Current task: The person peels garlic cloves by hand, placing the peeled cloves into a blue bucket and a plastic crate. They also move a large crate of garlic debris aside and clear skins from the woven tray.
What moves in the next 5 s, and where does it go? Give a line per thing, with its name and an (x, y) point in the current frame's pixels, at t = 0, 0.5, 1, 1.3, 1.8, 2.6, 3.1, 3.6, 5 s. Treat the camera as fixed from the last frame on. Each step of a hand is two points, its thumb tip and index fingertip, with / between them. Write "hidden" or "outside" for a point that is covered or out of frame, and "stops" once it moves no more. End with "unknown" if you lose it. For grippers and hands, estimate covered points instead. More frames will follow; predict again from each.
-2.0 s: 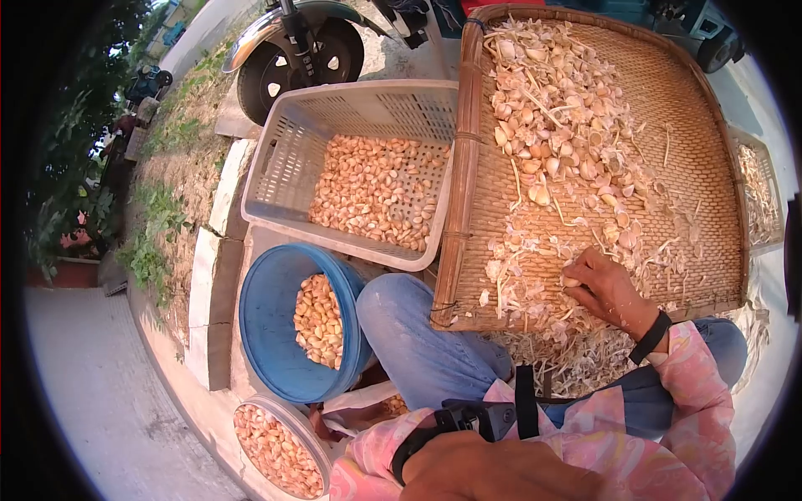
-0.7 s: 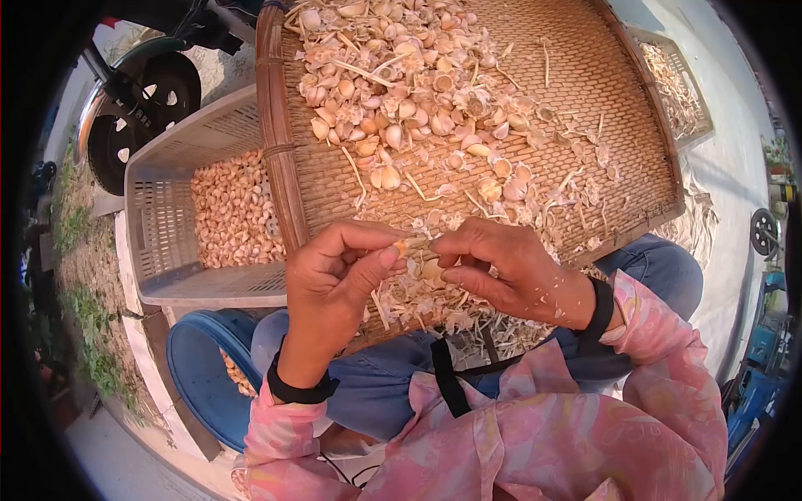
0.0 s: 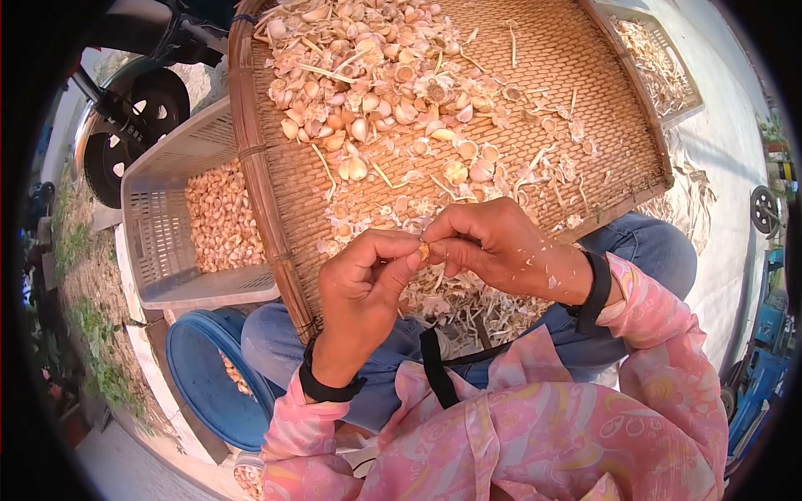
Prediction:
left hand: (415, 258)/(415, 248) (413, 250)/(413, 242) (423, 259)/(421, 252) (415, 252)/(414, 245) (413, 260)/(412, 254) (420, 256)/(421, 253) (424, 265)/(425, 261) (224, 245)/(218, 248) (172, 194)/(173, 209)
right hand: (440, 247)/(434, 244) (438, 246)/(434, 248) (436, 254)/(437, 256) (437, 247)/(437, 252) (431, 263)/(430, 281) (439, 259)/(449, 262) (439, 264)/(448, 266) (456, 227)/(457, 227) (444, 224)/(448, 218)

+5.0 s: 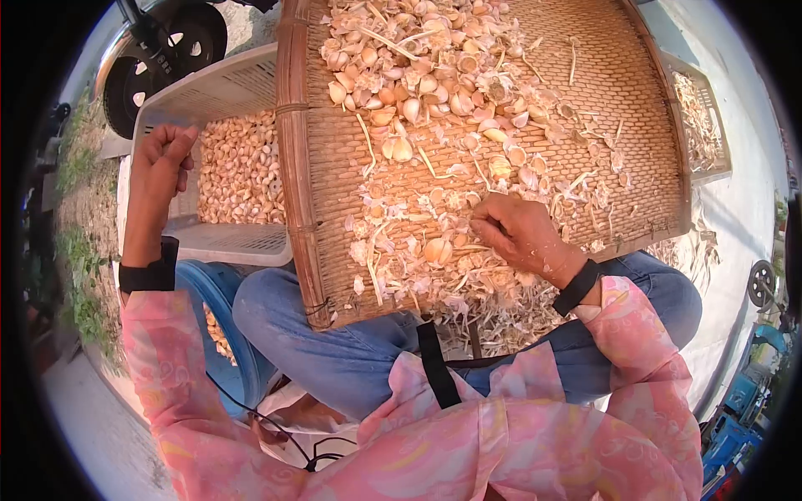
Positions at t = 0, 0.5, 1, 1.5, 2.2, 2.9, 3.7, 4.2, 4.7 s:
garlic clove with pale orange skin: (437, 250) (451, 241) (467, 232) (458, 250) (481, 273) hidden hidden hidden hidden
garlic clove with pinkish skin: hidden hidden hidden (516, 285) hidden hidden (491, 252) (489, 263) (488, 262)
left hand: (195, 128)/(191, 145) (223, 370)/(213, 356) (492, 278)/(482, 254) (482, 279)/(492, 270) (494, 298)/(511, 280) (461, 272)/(496, 275) (430, 294)/(423, 263) (467, 232)/(469, 243) (483, 244)/(487, 246)
right hand: (480, 226)/(485, 221) (452, 274)/(447, 259) (492, 293)/(499, 271) (510, 301)/(496, 289) (521, 302)/(519, 298) (491, 344)/(493, 304) (498, 265)/(492, 244) (500, 284)/(498, 263) (497, 269)/(499, 251)

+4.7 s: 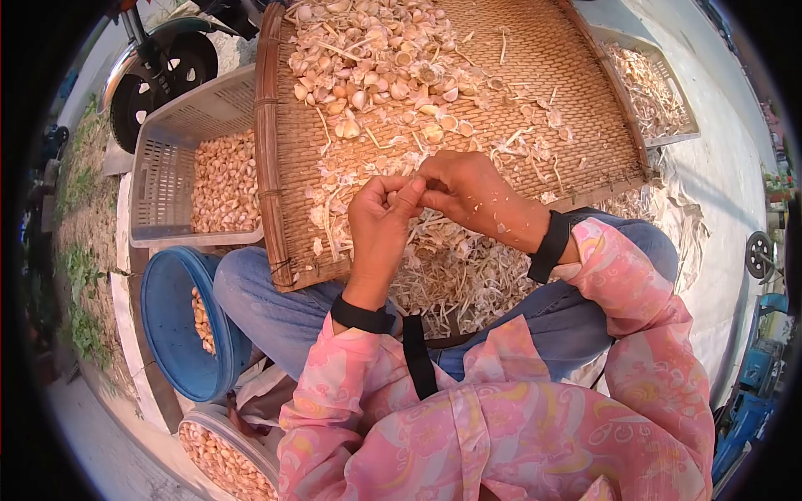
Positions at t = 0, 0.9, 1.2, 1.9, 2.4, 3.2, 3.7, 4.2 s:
garlic clove with pinkish skin: (413, 192) (411, 190) (414, 187) (430, 182) (427, 167) hidden hidden hidden
curved yellowish garlic clove: (429, 110) (429, 110) (429, 110) (429, 110) (429, 110) (431, 109) (407, 147) (343, 206)
right hand: (423, 198)/(424, 184) (413, 198)/(419, 191) (425, 185)/(434, 190) (429, 191)/(423, 182) (433, 169)/(423, 160) (670, 492)/(697, 490) (696, 490)/outside (288, 143)/(271, 128)

